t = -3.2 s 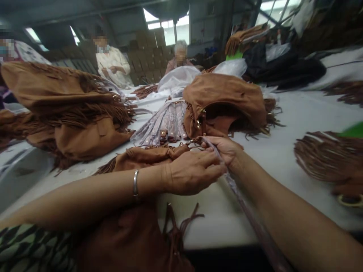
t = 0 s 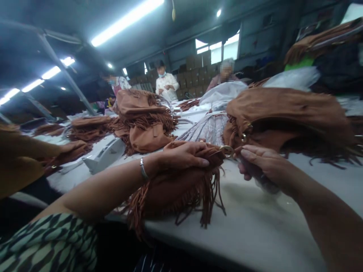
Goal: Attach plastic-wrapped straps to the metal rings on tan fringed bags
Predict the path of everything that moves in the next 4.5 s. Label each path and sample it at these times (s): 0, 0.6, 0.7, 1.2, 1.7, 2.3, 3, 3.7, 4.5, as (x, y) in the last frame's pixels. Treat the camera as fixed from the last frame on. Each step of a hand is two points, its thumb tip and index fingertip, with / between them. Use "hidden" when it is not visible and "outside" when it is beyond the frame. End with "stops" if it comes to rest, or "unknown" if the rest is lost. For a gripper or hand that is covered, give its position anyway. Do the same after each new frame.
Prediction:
tan fringed bag: (176, 181) (181, 179) (181, 180) (181, 177) (181, 182) (179, 183) (179, 183) (178, 168) (179, 186)
plastic-wrapped strap: (258, 174) (252, 171) (251, 172) (249, 173) (241, 171) (238, 166) (246, 168) (241, 170) (239, 169)
left hand: (209, 166)/(213, 160) (212, 165)/(217, 161) (212, 166)/(219, 161) (222, 156)/(229, 164) (222, 153)/(230, 168) (225, 160)/(221, 173) (228, 171)/(217, 176) (226, 182)/(217, 179) (217, 166)/(210, 170)
right hand: (236, 151)/(237, 159) (231, 152)/(235, 157) (230, 153)/(234, 157) (230, 160)/(234, 159) (225, 160)/(228, 164) (225, 166)/(226, 168) (230, 161)/(235, 167) (226, 159)/(233, 170) (220, 166)/(231, 173)

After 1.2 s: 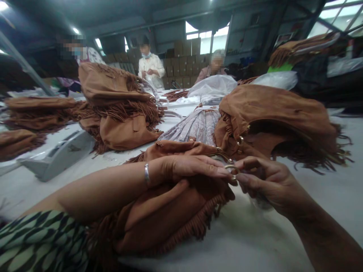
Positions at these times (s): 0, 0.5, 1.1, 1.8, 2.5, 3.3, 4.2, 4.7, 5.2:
tan fringed bag: (170, 198) (169, 199) (167, 198) (166, 198) (164, 176) (164, 206) (158, 179) (158, 180) (153, 178)
plastic-wrapped strap: (258, 193) (247, 188) (241, 179) (250, 183) (245, 185) (244, 186) (242, 198) (239, 199) (229, 190)
left hand: (227, 172)/(234, 181) (223, 163)/(233, 183) (224, 170)/(222, 189) (230, 187)/(215, 191) (227, 200)/(215, 195) (218, 181)/(206, 182) (220, 203)/(212, 194) (217, 208)/(216, 201) (213, 192)/(212, 179)
right hand: (236, 175)/(236, 170) (227, 173)/(227, 175) (225, 178)/(225, 179) (232, 173)/(234, 178) (226, 169)/(233, 182) (222, 181)/(232, 188) (216, 181)/(225, 189) (218, 188)/(228, 195) (212, 175)/(218, 183)

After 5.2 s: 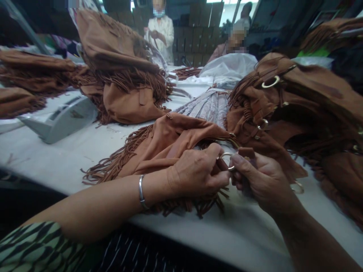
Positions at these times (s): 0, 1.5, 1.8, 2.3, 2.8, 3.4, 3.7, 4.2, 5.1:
tan fringed bag: (164, 151) (166, 152) (169, 150) (169, 149) (168, 150) (170, 147) stops
plastic-wrapped strap: (247, 172) (253, 180) (259, 185) (251, 180) (268, 190) (261, 179) (257, 177) (257, 177) (255, 181)
left hand: (226, 172)/(226, 160) (233, 179)/(225, 164) (233, 183)/(227, 170) (229, 172)/(222, 158) (234, 184)/(232, 167) (227, 180)/(224, 169) (226, 180)/(221, 172) (226, 180)/(228, 166) (228, 186)/(226, 172)
right hand: (232, 154)/(233, 164) (233, 159)/(233, 168) (236, 166)/(236, 172) (232, 156)/(231, 165) (241, 162)/(236, 172) (244, 155)/(240, 169) (241, 157)/(235, 171) (238, 154)/(238, 171) (238, 160)/(242, 179)

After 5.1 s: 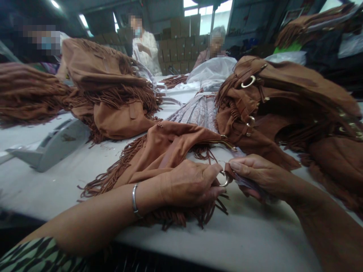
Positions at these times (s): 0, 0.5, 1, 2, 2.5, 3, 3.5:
plastic-wrapped strap: (247, 182) (249, 184) (251, 184) (245, 183) (242, 185) (243, 183) (249, 192)
left hand: (223, 191)/(220, 176) (224, 194)/(224, 177) (224, 194)/(223, 176) (223, 195)/(226, 177) (220, 192)/(219, 171) (222, 193)/(220, 177) (223, 201)/(222, 183)
right hand: (228, 163)/(237, 181) (229, 164)/(238, 183) (243, 183)/(238, 187) (228, 169)/(236, 185) (225, 170)/(232, 185) (226, 169)/(230, 184) (231, 181)/(240, 197)

